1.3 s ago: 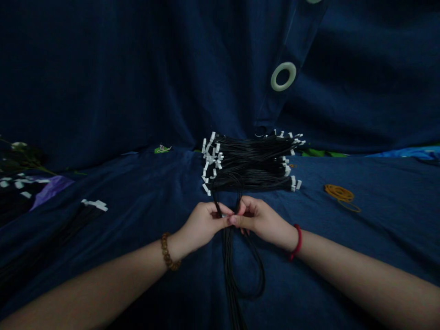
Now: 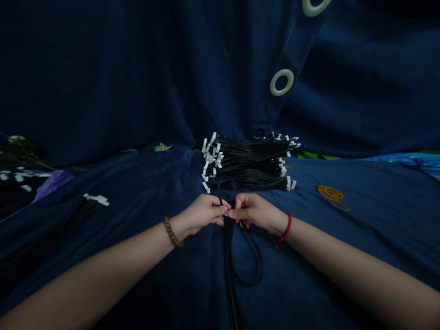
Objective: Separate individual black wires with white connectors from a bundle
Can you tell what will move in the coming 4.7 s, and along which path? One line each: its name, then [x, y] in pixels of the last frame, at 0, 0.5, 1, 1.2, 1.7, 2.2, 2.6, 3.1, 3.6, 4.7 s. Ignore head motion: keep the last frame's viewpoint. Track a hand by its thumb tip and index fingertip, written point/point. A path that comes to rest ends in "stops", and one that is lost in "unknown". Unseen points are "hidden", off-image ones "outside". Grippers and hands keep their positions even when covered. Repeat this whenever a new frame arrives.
black wire bundle with white connectors: [232, 235] [231, 226] [227, 234] [226, 236] [224, 223] [225, 224] [226, 223] [225, 217] [227, 219] [229, 218]
left hand: [233, 210]/[233, 211] [225, 200]/[230, 202] [227, 214]/[225, 211] [230, 216]/[227, 214] [226, 206]/[233, 198] [228, 206]/[235, 198] [229, 206]/[237, 200] [227, 205]/[235, 199] [229, 206]/[236, 202] [233, 203]/[240, 199]
right hand: [227, 208]/[227, 212] [231, 204]/[232, 208] [225, 222]/[234, 217] [224, 221]/[234, 218] [245, 226]/[245, 226] [240, 232]/[246, 248] [233, 224]/[237, 239] [285, 169]/[274, 171] [242, 215]/[244, 221] [242, 214]/[246, 225]

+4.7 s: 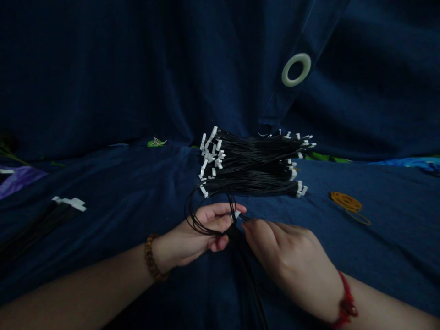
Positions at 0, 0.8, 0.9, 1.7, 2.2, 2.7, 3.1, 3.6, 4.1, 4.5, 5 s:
right hand: [249, 233]/[253, 246] [257, 229]/[255, 245] [257, 230]/[253, 245] [266, 243]/[254, 245] [263, 246]/[254, 248] [287, 249]/[286, 255] [251, 247]/[249, 265] [247, 250]/[242, 254] [241, 237]/[240, 258] [251, 236]/[244, 244] [392, 136]/[380, 135]

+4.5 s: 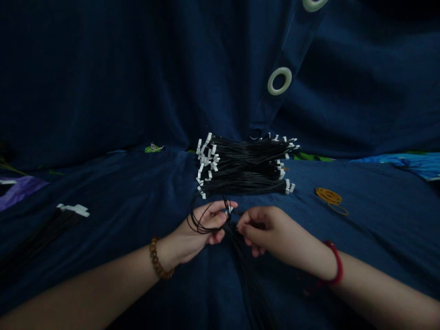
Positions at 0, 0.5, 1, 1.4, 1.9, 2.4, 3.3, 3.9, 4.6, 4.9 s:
left hand: [231, 213]/[236, 205] [231, 215]/[236, 207] [231, 220]/[238, 211] [233, 220]/[241, 213] [237, 223]/[243, 217] [232, 216]/[238, 208] [227, 211]/[232, 203] [227, 212]/[233, 204] [228, 213]/[234, 205] [229, 218]/[236, 209]
right hand: [244, 229]/[239, 236] [344, 141]/[331, 142] [252, 229]/[252, 236] [250, 228]/[255, 238] [248, 228]/[255, 239] [274, 251]/[276, 262] [291, 248]/[276, 248] [263, 270]/[256, 285] [308, 164]/[286, 170] [260, 231]/[261, 238]

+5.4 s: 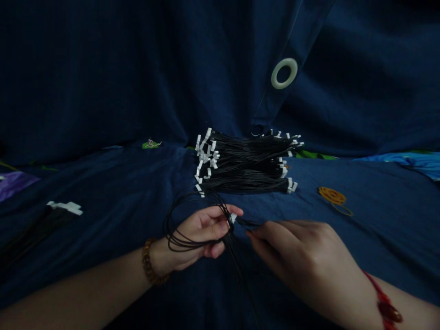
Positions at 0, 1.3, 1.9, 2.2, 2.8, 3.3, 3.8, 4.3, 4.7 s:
left hand: [232, 225]/[240, 214] [232, 217]/[237, 209] [229, 216]/[235, 206] [227, 217]/[236, 208] [229, 219]/[238, 210] [231, 221]/[238, 211] [230, 220]/[237, 211] [237, 224]/[243, 216] [235, 219]/[239, 210]
right hand: [259, 236]/[265, 252] [247, 241]/[243, 251] [311, 164]/[306, 160] [260, 235]/[265, 248] [261, 235]/[266, 252] [259, 237]/[267, 254] [264, 244]/[262, 249] [262, 243]/[261, 250] [262, 239]/[261, 246]

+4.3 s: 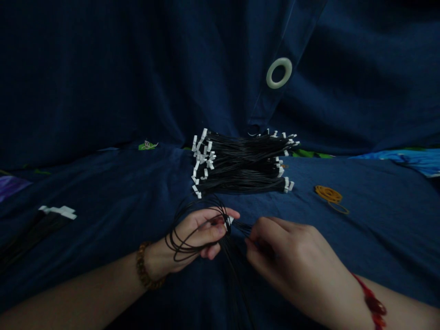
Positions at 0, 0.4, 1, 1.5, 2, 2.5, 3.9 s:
black wire bundle with white connectors: [223, 238] [224, 235] [222, 233] [221, 230] [220, 231] [220, 236] [223, 233]
left hand: [232, 226]/[239, 217] [230, 221]/[235, 211] [227, 220]/[232, 207] [225, 215]/[230, 205] [224, 215]/[229, 205] [223, 222]/[231, 210] [229, 219]/[232, 208]
right hand: [258, 244]/[257, 252] [257, 240]/[256, 247] [233, 240]/[236, 260] [247, 233]/[237, 231] [350, 142]/[309, 140] [257, 240]/[260, 248] [237, 245]/[237, 264]

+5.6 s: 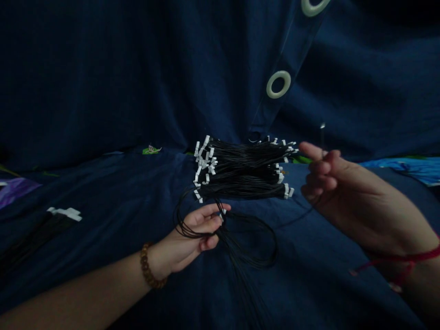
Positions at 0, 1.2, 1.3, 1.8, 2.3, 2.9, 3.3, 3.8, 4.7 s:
black wire bundle with white connectors: [221, 233] [223, 245] [224, 246] [221, 233] [223, 236] [224, 238] [221, 237] [221, 237] [219, 244]
left hand: [224, 217]/[229, 208] [229, 236]/[235, 224] [231, 237]/[238, 224] [226, 221]/[229, 209] [230, 223]/[232, 212] [229, 225]/[232, 212] [227, 222]/[230, 210] [224, 222]/[229, 210] [225, 234]/[231, 219]
right hand: [314, 162]/[312, 158] [253, 247]/[255, 259] [252, 245]/[253, 257] [270, 278]/[277, 299] [234, 249]/[228, 262] [237, 244]/[239, 258] [275, 227]/[268, 236] [303, 208]/[302, 219] [256, 248]/[255, 258]

